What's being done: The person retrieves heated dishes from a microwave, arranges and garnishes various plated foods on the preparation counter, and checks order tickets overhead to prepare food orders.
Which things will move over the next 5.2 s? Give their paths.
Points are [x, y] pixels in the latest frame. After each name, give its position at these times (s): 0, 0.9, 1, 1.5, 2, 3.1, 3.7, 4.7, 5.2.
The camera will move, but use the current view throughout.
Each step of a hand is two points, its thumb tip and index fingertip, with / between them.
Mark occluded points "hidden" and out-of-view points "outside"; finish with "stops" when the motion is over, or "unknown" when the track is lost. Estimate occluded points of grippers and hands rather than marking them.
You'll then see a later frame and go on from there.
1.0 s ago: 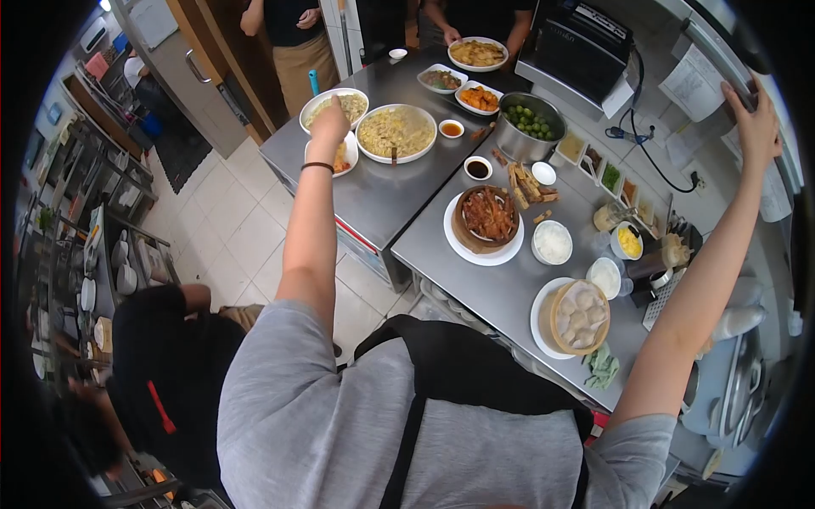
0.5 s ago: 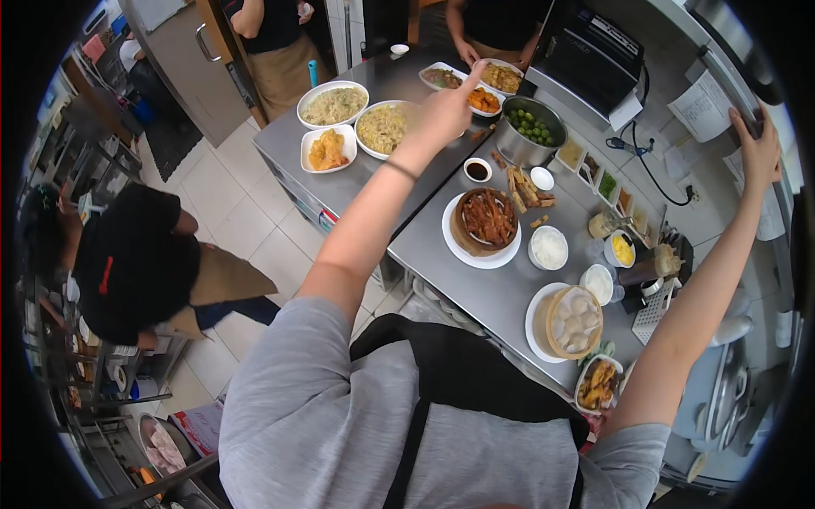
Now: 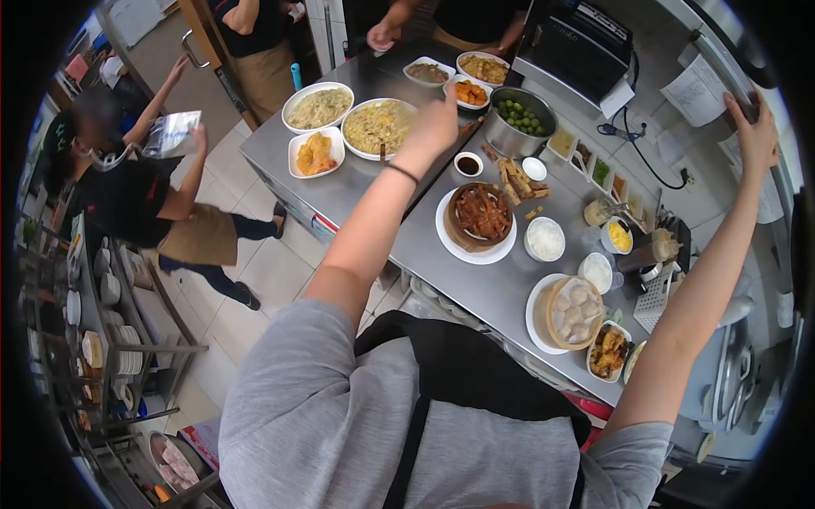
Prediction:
left hand: [454, 117]/[448, 86] [327, 136]/[322, 128] [343, 166]/[337, 170] [352, 170]/[342, 180] [541, 115]/[537, 102] [671, 101]/[670, 103] [678, 81]/[677, 84] [693, 73]/[689, 75] [686, 77]/[685, 81]

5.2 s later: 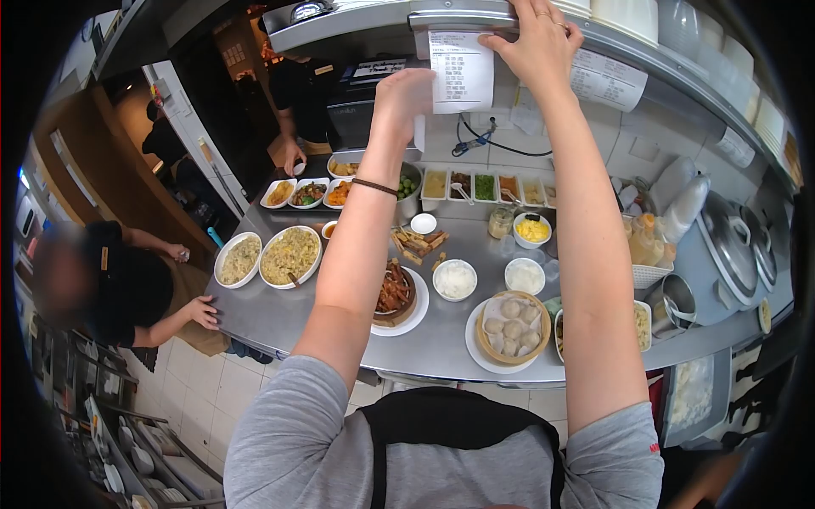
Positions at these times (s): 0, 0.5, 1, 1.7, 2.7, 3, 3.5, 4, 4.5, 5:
printed order ticket: [461, 73] [461, 73] [461, 73] [378, 30] hidden hidden hidden hidden hidden hidden
short printed order ticket: [588, 76] [588, 76] [588, 76] [588, 76] [588, 76] [588, 76] [588, 76] [555, 70] [469, 64] hidden
right hand: [493, 35]/outside [493, 36]/outside [492, 36]/outside [690, 145]/[693, 121] [644, 345]/[653, 340] [611, 326]/[619, 320] [576, 277]/[583, 267] [587, 306]/[593, 298] [593, 315]/[598, 309] [655, 351]/[660, 346]

